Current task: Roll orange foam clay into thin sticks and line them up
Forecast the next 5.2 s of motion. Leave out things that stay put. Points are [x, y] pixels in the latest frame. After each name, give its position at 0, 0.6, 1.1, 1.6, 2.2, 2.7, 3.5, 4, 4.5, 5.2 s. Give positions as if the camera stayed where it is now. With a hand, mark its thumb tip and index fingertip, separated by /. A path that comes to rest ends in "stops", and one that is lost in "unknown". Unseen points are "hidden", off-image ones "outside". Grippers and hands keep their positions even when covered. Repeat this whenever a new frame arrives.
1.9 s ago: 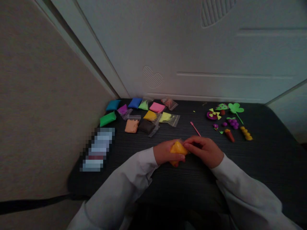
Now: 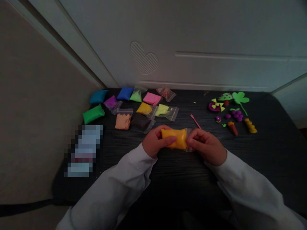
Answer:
bag of orange foam clay: [177, 139] [182, 128] [179, 130] [180, 131] [176, 129] [180, 137] [179, 149] [175, 141] [174, 143] [179, 145]
left hand: [177, 139]/[172, 133] [173, 134]/[165, 122] [179, 143]/[179, 148] [175, 142]/[175, 147] [172, 140]/[170, 146] [184, 152]/[182, 130] [184, 172]/[186, 143] [182, 152]/[176, 138] [177, 144]/[179, 138] [183, 148]/[182, 142]
right hand: [187, 141]/[190, 143] [186, 140]/[189, 141] [181, 146]/[182, 147] [184, 141]/[186, 143] [184, 141]/[184, 141] [189, 139]/[190, 134] [203, 152]/[197, 146] [194, 148]/[190, 144] [181, 147]/[179, 141] [180, 149]/[179, 148]

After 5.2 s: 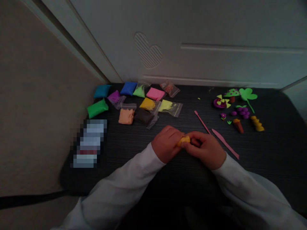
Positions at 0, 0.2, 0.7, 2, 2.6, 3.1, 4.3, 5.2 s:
bag of orange foam clay: [182, 141] [180, 141] [177, 137] [175, 139] [174, 137] [163, 125] [176, 134] [175, 148]
piece of orange foam clay: [186, 139] [192, 137] [195, 137] [213, 134] [254, 126] [216, 137] [208, 144] [205, 152]
left hand: [186, 144]/[185, 139] [183, 144]/[184, 138] [180, 142]/[181, 136] [179, 144]/[178, 139] [177, 141]/[176, 135] [173, 131]/[169, 125] [183, 142]/[185, 127] [183, 147]/[189, 140]
right hand: [184, 145]/[183, 144] [191, 141]/[191, 141] [192, 141]/[190, 130] [205, 134]/[205, 125] [268, 111]/[262, 121] [211, 128]/[216, 128] [190, 142]/[187, 132] [190, 153]/[182, 143]

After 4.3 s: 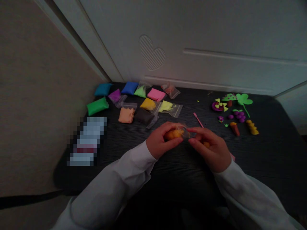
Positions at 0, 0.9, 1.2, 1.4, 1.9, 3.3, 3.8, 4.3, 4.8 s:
bag of orange foam clay: [176, 134] [175, 147] [174, 147] [174, 148] [175, 142] [180, 142] [181, 147] [180, 142] [179, 145]
piece of orange foam clay: [207, 144] [203, 152] [203, 151] [203, 150] [203, 149] [201, 147] [200, 147] [204, 145] [200, 147]
left hand: [182, 142]/[185, 128] [183, 146]/[188, 140] [182, 149]/[185, 139] [181, 151]/[186, 139] [182, 150]/[184, 138] [178, 141]/[180, 139] [180, 144]/[182, 141] [177, 138]/[177, 137] [180, 140]/[181, 140]
right hand: [189, 142]/[187, 132] [189, 153]/[181, 143] [185, 152]/[177, 149] [184, 153]/[181, 161] [186, 148]/[179, 141] [188, 142]/[185, 140] [187, 144]/[184, 144] [189, 141]/[189, 142] [186, 144]/[184, 143]

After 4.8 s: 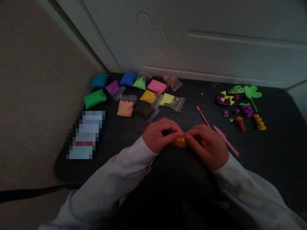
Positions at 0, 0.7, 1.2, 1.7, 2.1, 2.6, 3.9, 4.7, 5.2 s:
bag of orange foam clay: [181, 141] [174, 124] [162, 106] stops
thin pink sculpting stick: [203, 116] [203, 116] [206, 119] [208, 118] [218, 109] [248, 97] [240, 96] [216, 114] [213, 114]
left hand: [182, 135]/[183, 135] [169, 114]/[166, 118] [162, 113]/[155, 99] [188, 162]/[188, 155] [190, 158]/[189, 158] [213, 118]/[210, 118] [205, 92]/[201, 92] [203, 94]/[200, 95] [205, 88]/[203, 88]
right hand: [188, 139]/[186, 139] [200, 126]/[197, 118] [209, 124]/[210, 125] [213, 126]/[215, 126] [222, 118]/[221, 119] [241, 111]/[238, 111] [236, 111]/[231, 111] [219, 122]/[220, 124] [241, 111]/[231, 116]

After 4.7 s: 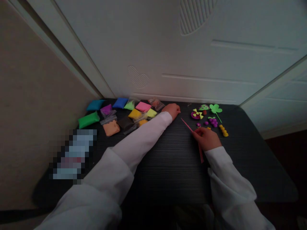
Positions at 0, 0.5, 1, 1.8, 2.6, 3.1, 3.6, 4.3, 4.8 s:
piece of orange foam clay: hidden hidden [190, 138] [167, 137] [165, 135] [163, 137] [161, 138] [180, 133] [164, 138]
thin pink sculpting stick: [189, 127] [182, 126] stops
left hand: [180, 112]/[179, 113] [179, 108]/[178, 108] [179, 139]/[177, 138] [169, 143]/[172, 138] [165, 141]/[166, 133] [166, 144]/[165, 136] [165, 140]/[162, 138] [166, 139]/[163, 136] [166, 139]/[166, 139]
right hand: [193, 133]/[194, 135] [201, 123]/[199, 128] [188, 122]/[185, 119] [175, 130]/[162, 127] [167, 138]/[167, 134] [167, 142]/[165, 137] [168, 142]/[164, 138] [193, 128]/[193, 126] [166, 142]/[164, 138]

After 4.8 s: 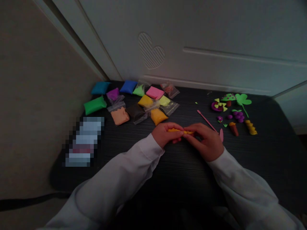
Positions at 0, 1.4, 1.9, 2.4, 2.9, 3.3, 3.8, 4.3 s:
piece of orange foam clay: [182, 132] [161, 113] [165, 116] [169, 119] [177, 120] [175, 117] [174, 117] [175, 119]
small piece of orange foam clay: hidden [204, 129] [196, 127] [198, 128] [201, 126] [198, 127] [194, 126] [195, 128]
left hand: [186, 134]/[184, 133] [169, 111]/[170, 109] [167, 111]/[167, 120] [170, 123]/[176, 114] [178, 123]/[179, 120] [174, 120]/[177, 116] [173, 121]/[177, 114] [174, 122]/[178, 118]
right hand: [185, 136]/[182, 131] [207, 126]/[203, 125] [198, 131]/[196, 118] [201, 127]/[198, 119] [199, 130]/[200, 122] [200, 127]/[198, 125] [195, 129]/[194, 124] [193, 129]/[194, 126]

